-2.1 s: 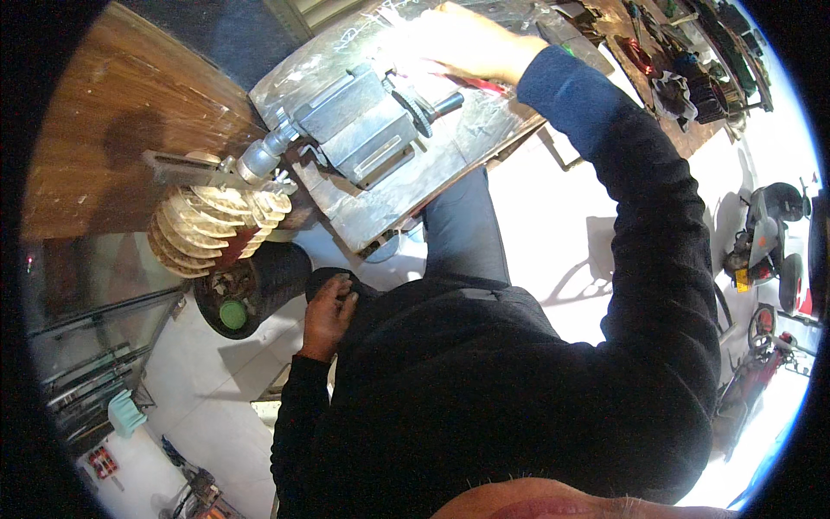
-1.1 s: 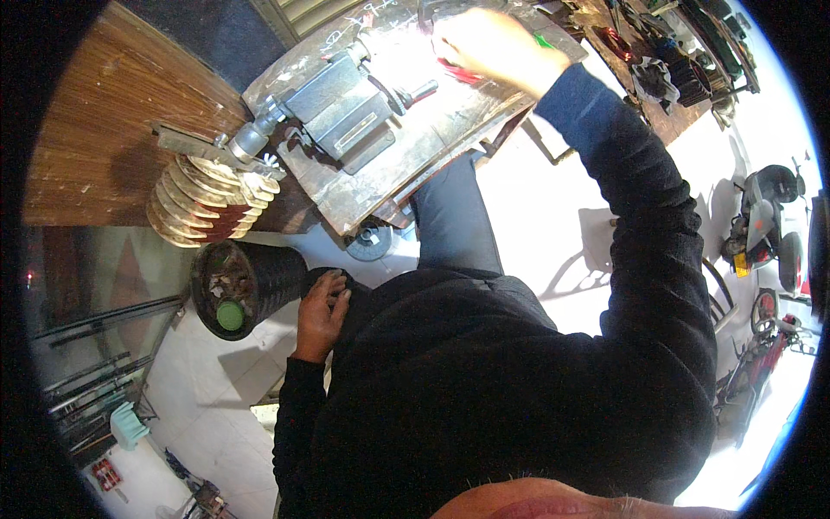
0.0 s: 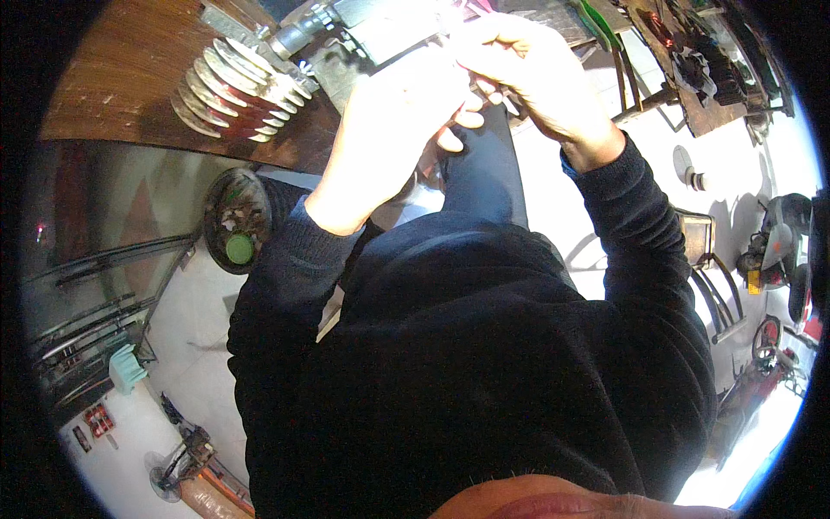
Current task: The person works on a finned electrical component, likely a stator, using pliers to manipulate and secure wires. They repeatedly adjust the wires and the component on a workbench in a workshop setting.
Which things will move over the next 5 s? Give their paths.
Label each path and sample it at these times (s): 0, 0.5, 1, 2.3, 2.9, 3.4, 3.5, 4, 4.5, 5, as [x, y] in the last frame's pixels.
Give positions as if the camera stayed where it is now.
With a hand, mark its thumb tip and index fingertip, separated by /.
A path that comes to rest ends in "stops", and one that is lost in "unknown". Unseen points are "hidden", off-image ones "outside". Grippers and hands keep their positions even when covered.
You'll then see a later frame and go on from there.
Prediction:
pink plastic tying strip: [469, 71] [449, 128] [423, 129] [396, 157] [353, 119] [305, 79] [307, 76] [297, 88] [333, 126] [375, 130]
left hand: [449, 91]/[458, 81] [400, 96]/[408, 74] [411, 105]/[415, 94] [321, 96]/[319, 96] [300, 85]/[308, 82] [272, 92]/[299, 74] [271, 89]/[291, 75] [213, 126]/[225, 103] [293, 150]/[293, 134] [192, 223]/[193, 202]
right hand: [467, 58]/[458, 55] [448, 115]/[437, 101] [442, 78]/[418, 52] unknown

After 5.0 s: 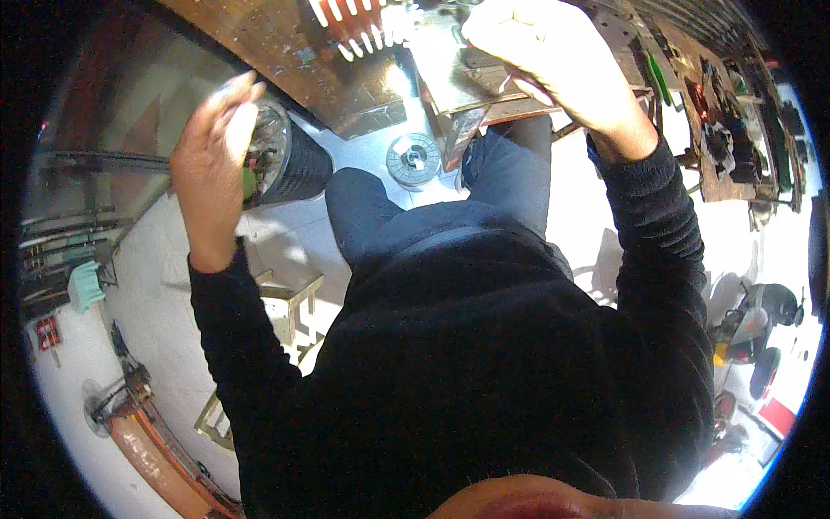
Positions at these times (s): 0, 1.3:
cream finned winding form with copper coils: [357, 22] outside
pink plastic tying strip: [506, 80] [454, 51]
left hand: [243, 107]/[251, 88] [338, 30]/outside
right hand: [491, 54]/[465, 35] [491, 54]/[490, 54]

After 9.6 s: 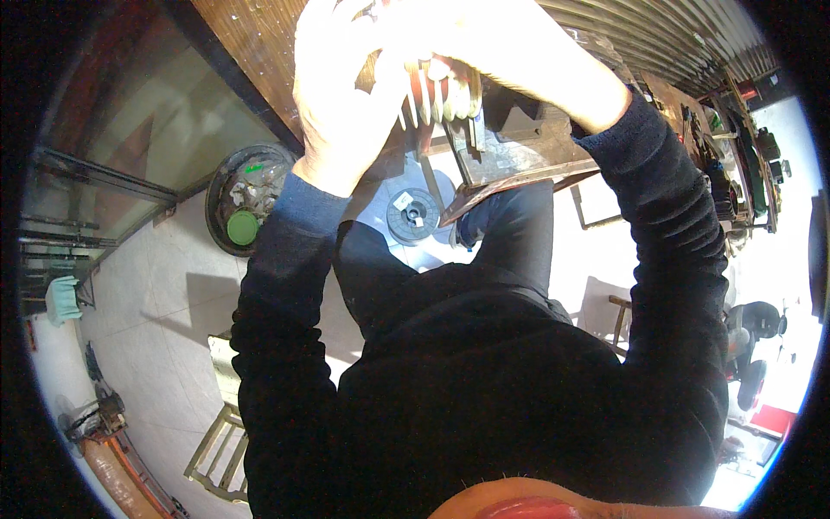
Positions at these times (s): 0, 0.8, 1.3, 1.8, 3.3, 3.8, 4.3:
left hand: [384, 58]/[382, 27] [390, 40]/[386, 11] [400, 43]/[393, 10] [395, 20]/outside outside outside outside
right hand: [474, 40]/[388, 18] [543, 28]/[403, 7] [488, 74]/[406, 30] [441, 52]/[428, 14] [489, 14]/outside [446, 21]/[398, 7] [440, 39]/[421, 7]

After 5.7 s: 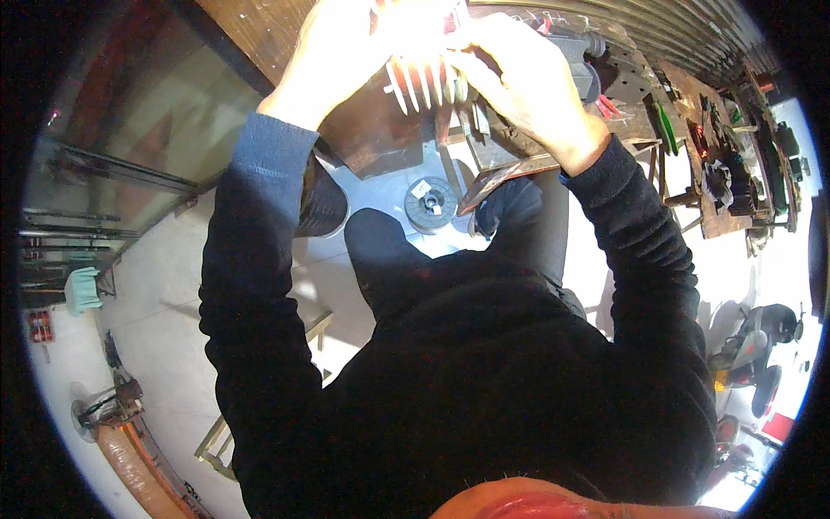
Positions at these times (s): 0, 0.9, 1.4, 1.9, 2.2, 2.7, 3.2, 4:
cream finned winding form with copper coils: [420, 54] [400, 38] [359, 51] [362, 48] [370, 49] [404, 56] [501, 35] [501, 35]
pink plastic tying strip: hidden hidden [598, 97] [584, 84] [599, 87] [621, 96] [644, 99] [626, 143]
left hand: outside outside [305, 61]/[292, 39] [320, 78]/[307, 49] [319, 69]/[307, 39] [362, 18]/outside [586, 133]/[600, 95] [601, 147]/[599, 136]
right hand: [459, 62]/[456, 41] [635, 93]/[638, 82] [610, 100]/[612, 98] [582, 95]/[587, 91] [607, 86]/[610, 87] [636, 85]/[630, 72] [663, 99]/[654, 67] [642, 119]/[633, 106]

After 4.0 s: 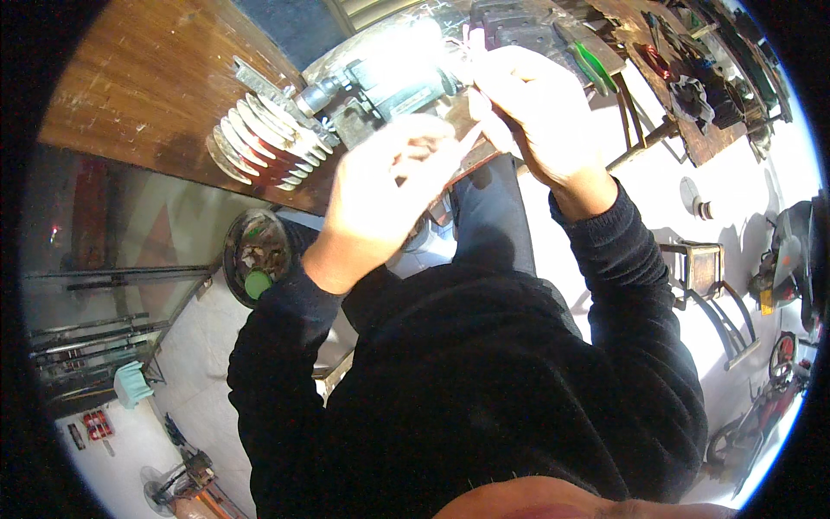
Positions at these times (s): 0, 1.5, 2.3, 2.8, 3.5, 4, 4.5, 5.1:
pink plastic tying strip: [473, 132] [477, 199] [435, 203] [425, 183] [478, 65] [366, 119] [318, 236] [278, 214]
left hand: [440, 154]/[443, 139] [387, 137]/[443, 112] [376, 140]/[412, 116] [379, 131]/[399, 110] [366, 126]/[370, 125] [312, 140]/[302, 131] [334, 193]/[321, 180] [261, 222]/[250, 216]
right hand: [477, 94]/[467, 84] [460, 136]/[431, 112] [433, 131]/[429, 118] [438, 125]/[410, 86] [666, 13]/outside [475, 7]/outside [317, 295]/[259, 253] [300, 216]/[312, 207]

